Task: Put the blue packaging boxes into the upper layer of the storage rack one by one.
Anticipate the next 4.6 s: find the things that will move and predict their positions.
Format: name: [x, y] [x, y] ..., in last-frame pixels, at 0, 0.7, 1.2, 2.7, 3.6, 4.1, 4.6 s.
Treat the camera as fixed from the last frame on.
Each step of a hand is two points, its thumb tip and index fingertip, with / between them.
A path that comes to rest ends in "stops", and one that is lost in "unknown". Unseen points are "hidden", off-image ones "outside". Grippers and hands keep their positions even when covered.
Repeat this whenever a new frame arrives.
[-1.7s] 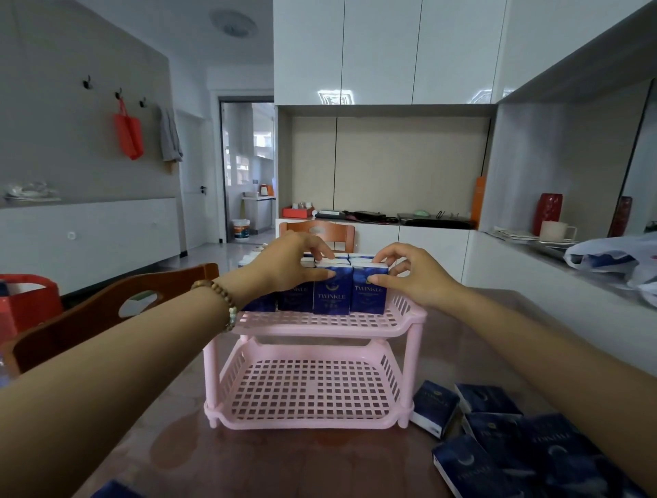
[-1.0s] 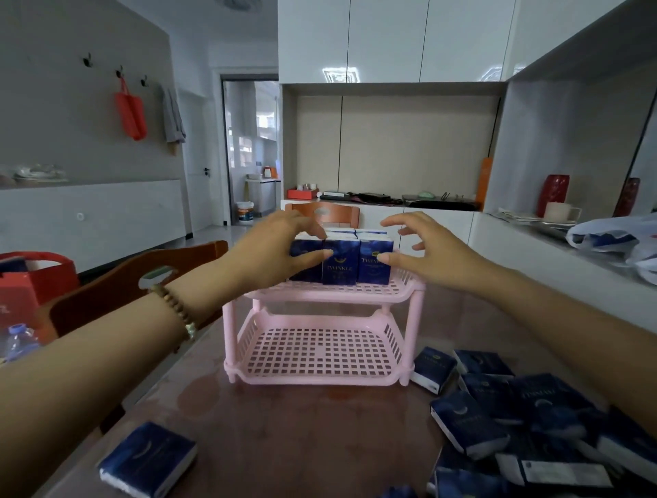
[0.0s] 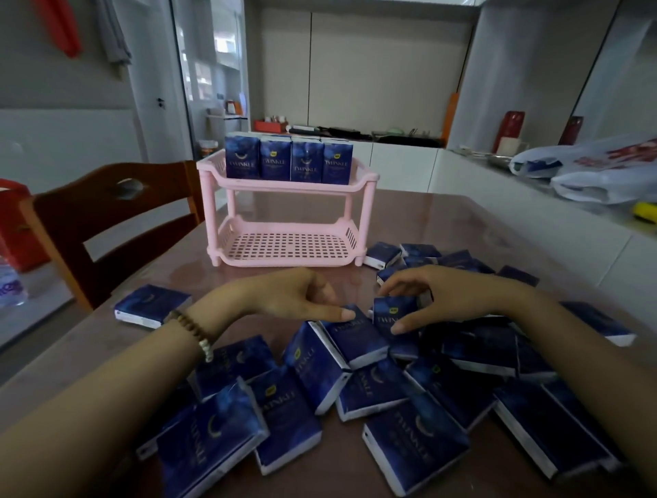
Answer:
blue Twinkle tissue pack: [354, 337] [360, 344] [314, 239] [237, 157] stops
blue Twinkle tissue pack: [395, 321] [395, 317] [396, 250] [275, 161] stops
blue Twinkle tissue pack: [152, 306] [152, 306] [152, 306] [152, 306] [152, 306] [167, 309] [184, 304]
left hand: [353, 316]/[339, 318] [358, 328]/[348, 340] [317, 227]/[317, 222] [233, 143]/[233, 136] [183, 175]/[171, 149] [179, 295]/[165, 278] [200, 313]/[185, 278]
right hand: [391, 328]/[373, 298] [388, 312]/[379, 295] [396, 238]/[389, 219] [273, 147]/[271, 136] [269, 156]/[265, 136] [226, 326]/[218, 315] [248, 369]/[241, 347]

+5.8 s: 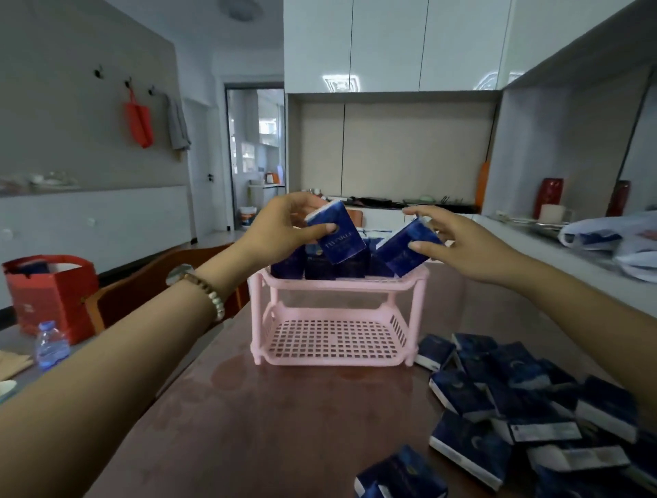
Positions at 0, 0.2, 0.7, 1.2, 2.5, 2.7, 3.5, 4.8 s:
blue Twinkle tissue pack: [336, 232] [350, 226] [356, 248] [351, 260] stops
blue Twinkle tissue pack: [409, 246] [407, 235] [397, 243] [384, 258] stops
blue Twinkle tissue pack: [470, 448] [470, 448] [470, 448] [470, 448] [470, 448] [470, 448] [450, 418] [287, 237]
blue Twinkle tissue pack: [534, 423] [534, 423] [534, 423] [534, 423] [534, 423] [544, 425] [513, 405] [345, 239]
left hand: [332, 227]/[332, 211] [351, 220]/[347, 205] [358, 239]/[352, 227] [352, 251]/[351, 236] [457, 373]/[430, 370] [477, 416]/[444, 404] [463, 426]/[465, 417] [290, 223]/[295, 219]
right hand: [409, 242]/[400, 210] [406, 231]/[405, 207] [396, 240]/[393, 224] [382, 253]/[381, 235] [489, 377]/[480, 363] [520, 419]/[508, 409] [519, 401]/[504, 399] [347, 233]/[357, 216]

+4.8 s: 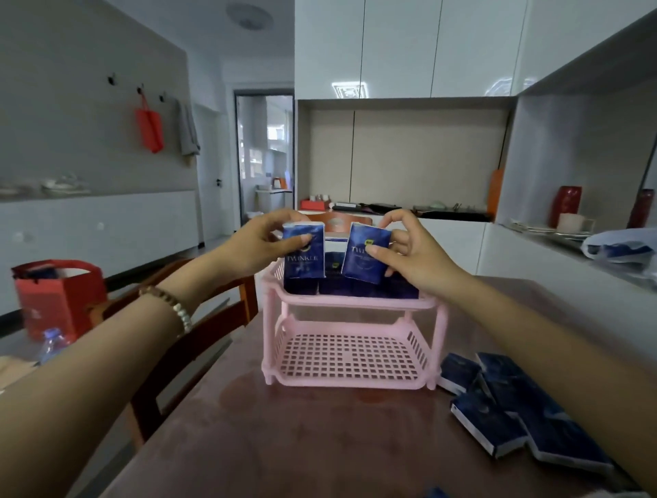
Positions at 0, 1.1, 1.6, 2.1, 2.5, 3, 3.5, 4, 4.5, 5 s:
blue Twinkle tissue pack: [304, 251] [300, 273] stops
blue Twinkle tissue pack: [366, 254] [337, 275] [336, 274] [342, 279] stops
blue Twinkle tissue pack: outside outside outside outside outside outside [431, 491] [419, 418] [405, 420] [392, 266]
blue Twinkle tissue pack: [489, 421] [489, 421] [489, 421] [489, 421] [489, 421] [489, 421] [482, 426] [475, 431] [482, 403] [460, 281]
left hand: [307, 235]/[313, 230] [303, 263]/[309, 247] [301, 263]/[300, 237] [352, 321]/[345, 295] [438, 468]/[426, 453] outside [431, 479]/[426, 453] [417, 400]/[425, 374] [407, 394]/[392, 380] [391, 247]/[395, 241]
right hand: [369, 246]/[379, 228] [339, 268]/[335, 250] [338, 270]/[336, 243] [398, 344]/[388, 314] outside/[443, 467] outside [472, 492]/[451, 446] [463, 431]/[455, 393] [467, 397]/[462, 375] [455, 269]/[446, 250]

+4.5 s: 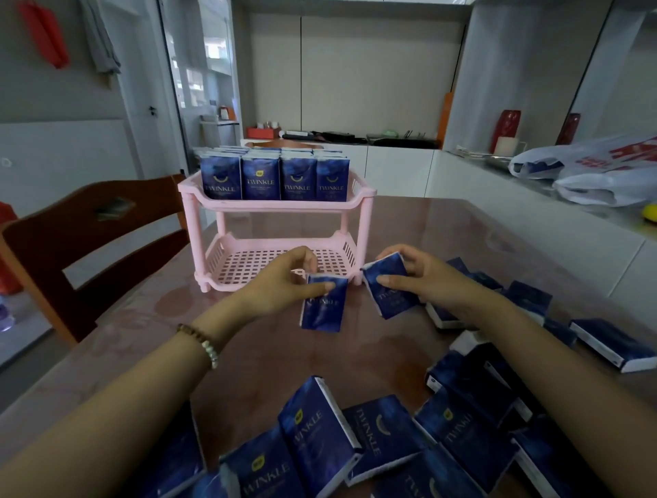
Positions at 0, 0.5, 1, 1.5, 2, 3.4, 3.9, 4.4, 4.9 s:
blue Twinkle tissue pack: [324, 303] [302, 156] [297, 157] [297, 180] stops
blue Twinkle tissue pack: [390, 284] [372, 174] [338, 164] [332, 182] stops
blue Twinkle tissue pack: [470, 344] [470, 344] [470, 344] [470, 344] [470, 344] [483, 330] [463, 290] [384, 234] [258, 193]
blue Twinkle tissue pack: [526, 300] [526, 300] [526, 300] [526, 300] [526, 300] [526, 300] [525, 295] [468, 232] [338, 188]
left hand: [328, 283]/[313, 272] [300, 136]/[306, 131] [302, 145]/[297, 135] [302, 166]/[298, 154] [299, 164]/[294, 147] [480, 323]/[466, 327] [453, 277]/[449, 285] [369, 220]/[366, 222] [248, 192]/[245, 181]
right hand: [378, 280]/[376, 263] [368, 164]/[362, 146] [338, 152]/[332, 141] [333, 170]/[330, 157] [334, 174]/[338, 152] [532, 289]/[529, 276] [513, 303]/[521, 280] [464, 219]/[456, 219] [333, 200]/[338, 182]

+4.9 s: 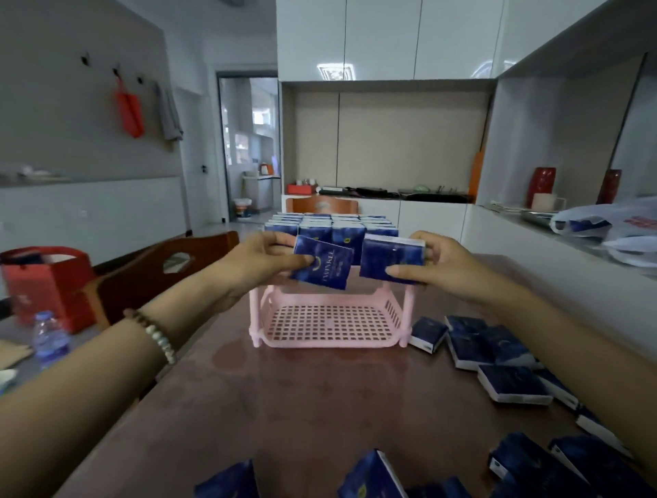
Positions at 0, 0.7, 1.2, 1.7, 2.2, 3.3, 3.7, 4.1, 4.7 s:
blue Twinkle tissue pack: [322, 263] [280, 236] [279, 236] [282, 243] stops
blue Twinkle tissue pack: [392, 259] [332, 222] [323, 236] [317, 244] [317, 245] [317, 251] stops
blue Twinkle tissue pack: hidden hidden hidden hidden hidden outside [334, 450] [334, 448] [337, 391]
blue Twinkle tissue pack: [372, 477] hidden hidden hidden hidden outside [371, 415] [362, 402] [388, 370]
blue Twinkle tissue pack: [228, 483] hidden hidden hidden hidden outside [225, 425] [240, 423] [240, 423]
blue Twinkle tissue pack: hidden hidden hidden hidden hidden outside [274, 465] stops
blue Twinkle tissue pack: hidden hidden hidden hidden hidden outside [408, 432] stops
blue Twinkle tissue pack: hidden hidden hidden hidden hidden outside [441, 482] [431, 469] [431, 469]
left hand: [311, 261]/[308, 250] [276, 225]/[282, 215] [278, 222]/[290, 210] [280, 237]/[287, 215] [288, 244]/[289, 214] outside/[379, 481] [356, 456]/[337, 384] [349, 456]/[325, 430] [339, 381]/[349, 362]
right hand: [387, 268]/[390, 251] [336, 213]/[337, 196] [324, 221]/[316, 208] [317, 232]/[312, 219] [318, 242]/[314, 217] outside/[370, 478] [373, 440]/[364, 388] [364, 413]/[361, 382] [382, 349]/[368, 342]

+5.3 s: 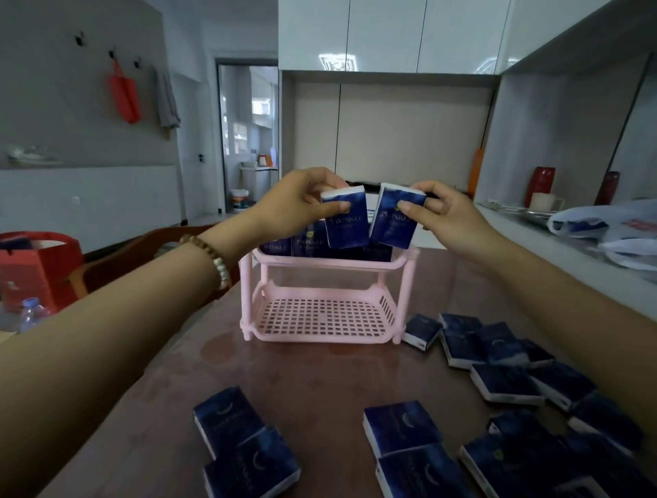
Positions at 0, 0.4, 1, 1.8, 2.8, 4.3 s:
blue Twinkle tissue pack: [346, 217] [351, 228] [346, 240] stops
blue Twinkle tissue pack: [396, 216] [389, 229] [382, 242] stops
blue Twinkle tissue pack: [401, 426] [401, 426] [401, 426] [401, 426] [401, 426] [372, 428]
blue Twinkle tissue pack: [423, 475] [423, 475] [423, 475] [423, 475] [423, 478] [407, 416]
left hand: [345, 202]/[349, 193] [357, 215]/[363, 202] [349, 233]/[352, 216] [357, 238]/[356, 204] outside/[406, 415] [402, 437]/[396, 404]
right hand: [401, 202]/[402, 190] [391, 217]/[394, 203] [383, 235]/[385, 219] [389, 236]/[391, 206] outside/[401, 398] [423, 457]/[417, 398]

